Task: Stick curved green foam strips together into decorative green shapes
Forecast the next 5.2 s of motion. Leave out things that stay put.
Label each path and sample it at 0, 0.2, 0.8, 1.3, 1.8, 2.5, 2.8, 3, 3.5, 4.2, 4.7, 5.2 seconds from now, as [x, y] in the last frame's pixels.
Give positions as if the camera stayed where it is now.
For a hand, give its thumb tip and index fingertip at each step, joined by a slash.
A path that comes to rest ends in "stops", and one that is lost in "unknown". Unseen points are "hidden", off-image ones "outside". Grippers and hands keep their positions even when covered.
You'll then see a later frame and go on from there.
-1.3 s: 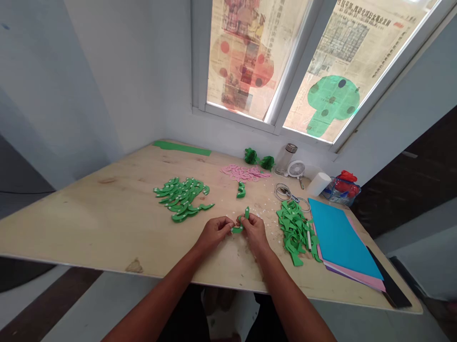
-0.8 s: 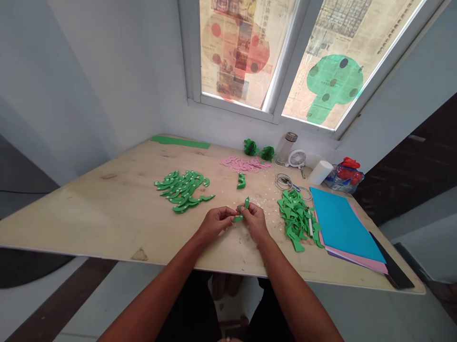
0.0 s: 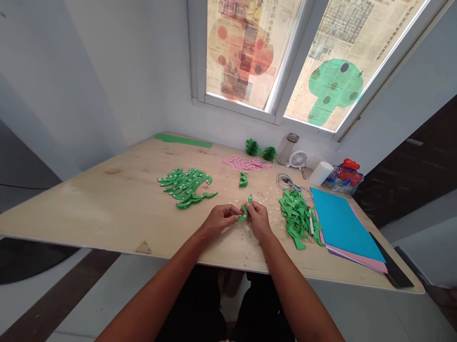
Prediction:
curved green foam piece: [245, 210] [245, 207] [244, 206] [246, 205] [244, 205] [248, 203] [248, 201] [247, 201] [250, 201] [248, 204] stops
curved green foam strip with white dots: hidden hidden hidden hidden [219, 186] [244, 200] [244, 201] [241, 202] [237, 195] [246, 204] stops
left hand: [242, 219]/[242, 218] [241, 217]/[241, 216] [224, 203]/[224, 204] [209, 197]/[210, 197] [223, 182]/[218, 185] [247, 199]/[245, 196] [247, 199]/[245, 199] [245, 200]/[243, 201] [237, 194]/[235, 196] [247, 204]/[243, 206] stops

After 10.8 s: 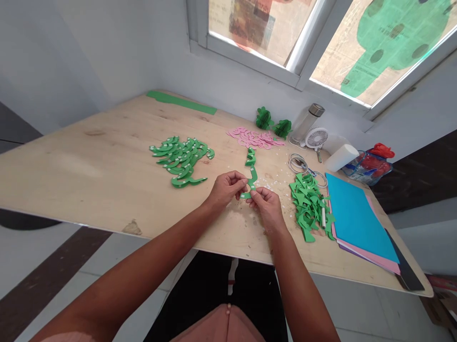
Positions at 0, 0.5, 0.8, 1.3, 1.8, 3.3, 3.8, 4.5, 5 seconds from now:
curved green foam piece: [251, 184] [251, 184] [252, 182] [260, 179] [261, 181] [262, 189] [256, 190] stops
curved green foam strip with white dots: [251, 184] [251, 184] [252, 182] [260, 179] [261, 181] [262, 189] [256, 190] stops
left hand: [250, 182]/[246, 184] [250, 182]/[246, 184] [251, 182]/[247, 184] [256, 191]/[252, 194] [256, 192]/[251, 198] [254, 194]/[255, 192] [254, 194]/[255, 189] [253, 190]/[250, 194] [253, 190]/[250, 194]
right hand: [251, 191]/[249, 196] [249, 191]/[248, 196] [252, 190]/[250, 196] [259, 187]/[257, 193] [259, 188]/[258, 192] [262, 187]/[264, 200] [256, 190]/[257, 200] [253, 191]/[254, 201] [252, 193]/[252, 200]

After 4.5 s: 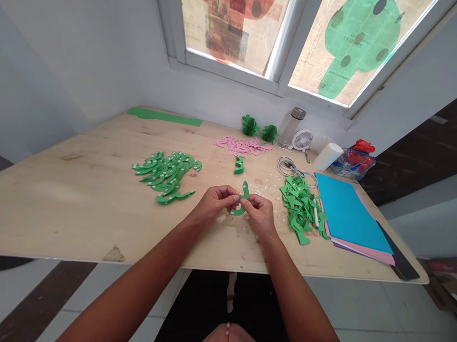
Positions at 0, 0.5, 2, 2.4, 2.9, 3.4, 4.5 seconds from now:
right hand: [241, 199]/[244, 209] [241, 201]/[242, 208] [249, 196]/[246, 201] [249, 195]/[248, 201] [246, 197]/[245, 200] [243, 201]/[244, 204] [247, 196]/[246, 197]

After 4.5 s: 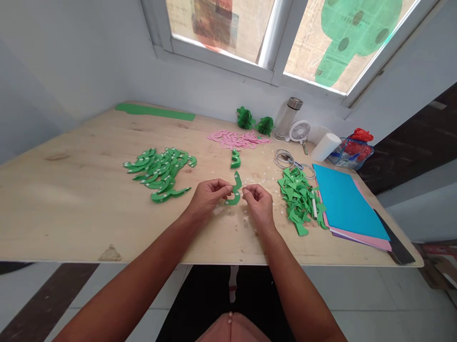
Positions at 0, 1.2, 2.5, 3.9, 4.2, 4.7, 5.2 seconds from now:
curved green foam piece: [236, 190] [235, 192] [238, 193] [245, 202] stops
curved green foam strip with white dots: [236, 190] [234, 192] [236, 193] [244, 202] stops
left hand: [235, 188]/[233, 191] [234, 191]/[230, 194] [235, 193]/[231, 197] [243, 202]/[241, 205] stops

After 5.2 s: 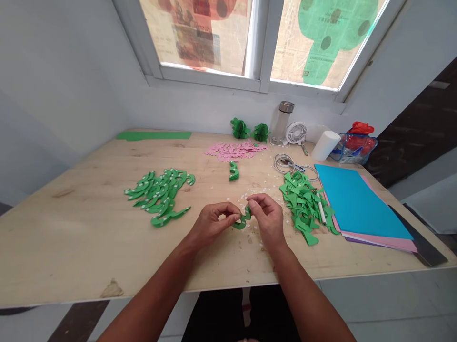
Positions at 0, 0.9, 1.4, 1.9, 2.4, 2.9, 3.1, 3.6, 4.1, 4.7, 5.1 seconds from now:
curved green foam piece: [244, 217] [239, 209] [234, 207] [231, 201] [229, 203] [232, 206] [232, 205] [233, 203] [239, 214] [242, 215] [243, 216]
curved green foam strip with white dots: [243, 217] [237, 209] [232, 207] [226, 205] [224, 205] [230, 206] [230, 206] [227, 206] [237, 214] [241, 215] [241, 216]
left hand: [241, 217]/[240, 221] [236, 212]/[236, 214] [232, 207]/[230, 211] [232, 207]/[230, 207] [229, 206]/[230, 204] [229, 206]/[227, 210] [229, 206]/[227, 209] [231, 207]/[230, 209] [237, 214]/[235, 217] [240, 216]/[240, 218] [241, 217]/[241, 220]
right hand: [250, 203]/[248, 202] [240, 211]/[242, 196] [240, 213]/[236, 209] [237, 216]/[227, 205] [235, 218]/[226, 211] [240, 215]/[232, 205] [237, 217]/[230, 206] [234, 220]/[227, 205] [244, 213]/[236, 202] [246, 208]/[242, 200] [246, 208]/[242, 203]

